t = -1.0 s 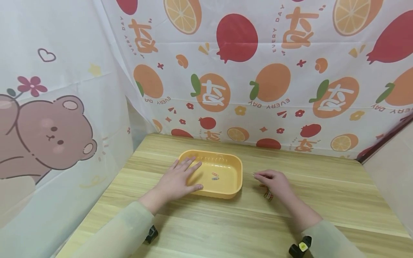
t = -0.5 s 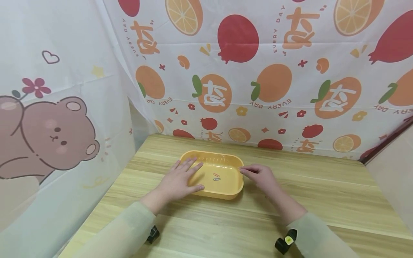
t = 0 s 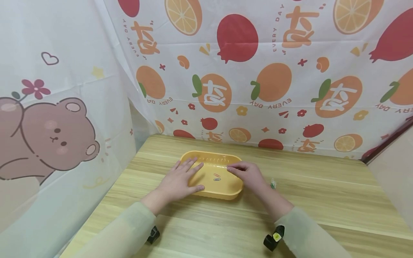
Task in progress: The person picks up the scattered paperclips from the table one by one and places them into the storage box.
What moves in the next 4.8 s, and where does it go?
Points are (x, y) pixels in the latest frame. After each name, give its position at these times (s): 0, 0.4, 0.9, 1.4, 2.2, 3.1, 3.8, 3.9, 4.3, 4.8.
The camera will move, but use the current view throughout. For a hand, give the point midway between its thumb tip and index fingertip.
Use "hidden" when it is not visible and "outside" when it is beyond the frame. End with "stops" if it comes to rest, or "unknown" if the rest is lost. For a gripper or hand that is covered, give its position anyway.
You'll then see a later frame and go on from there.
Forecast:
pale paperclip: (226, 168) (220, 172) (217, 179) stops
right hand: (216, 169) (210, 174) (207, 181) (210, 186) (208, 184) (207, 177) (222, 166) (225, 166) (241, 171) (260, 181)

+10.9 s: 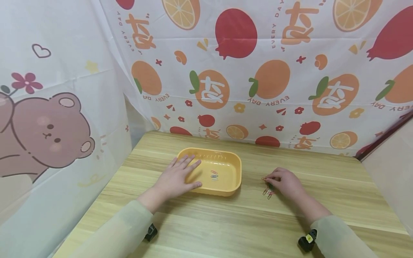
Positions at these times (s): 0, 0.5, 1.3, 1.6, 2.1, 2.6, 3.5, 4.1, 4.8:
dark red paperclip: (264, 179) (262, 174) (246, 165) (237, 163) (218, 164) (211, 167) (206, 180) stops
right hand: (256, 181) (254, 177) (236, 167) (226, 165) (208, 166) (201, 171) (198, 183) (197, 181) (196, 178)

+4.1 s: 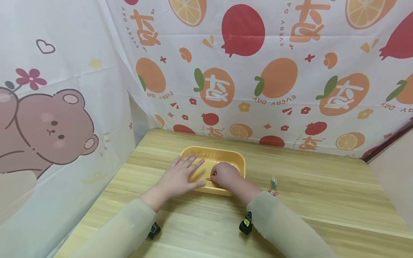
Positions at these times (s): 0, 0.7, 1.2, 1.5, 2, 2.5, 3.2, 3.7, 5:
right hand: (200, 180) (200, 176) (205, 172) (211, 170) (227, 171) (248, 177) (261, 186) (265, 194) (265, 196)

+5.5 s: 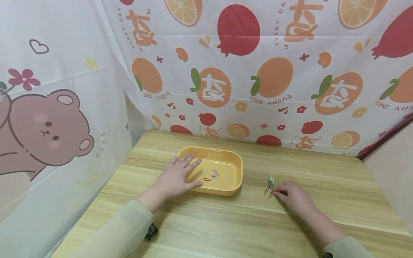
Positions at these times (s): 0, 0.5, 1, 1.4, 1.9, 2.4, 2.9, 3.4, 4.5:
pink paperclip: (272, 191) (272, 192) (272, 189) (269, 184) (261, 178) (251, 172) (237, 164) (224, 161) (209, 176)
right hand: (263, 194) (263, 193) (262, 190) (260, 185) (252, 178) (242, 172) (226, 164) (214, 162) (199, 177)

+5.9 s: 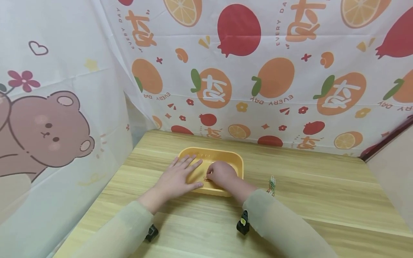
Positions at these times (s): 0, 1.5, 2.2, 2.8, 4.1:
right hand: (195, 178) (216, 168) (241, 172) (263, 180) (262, 185)

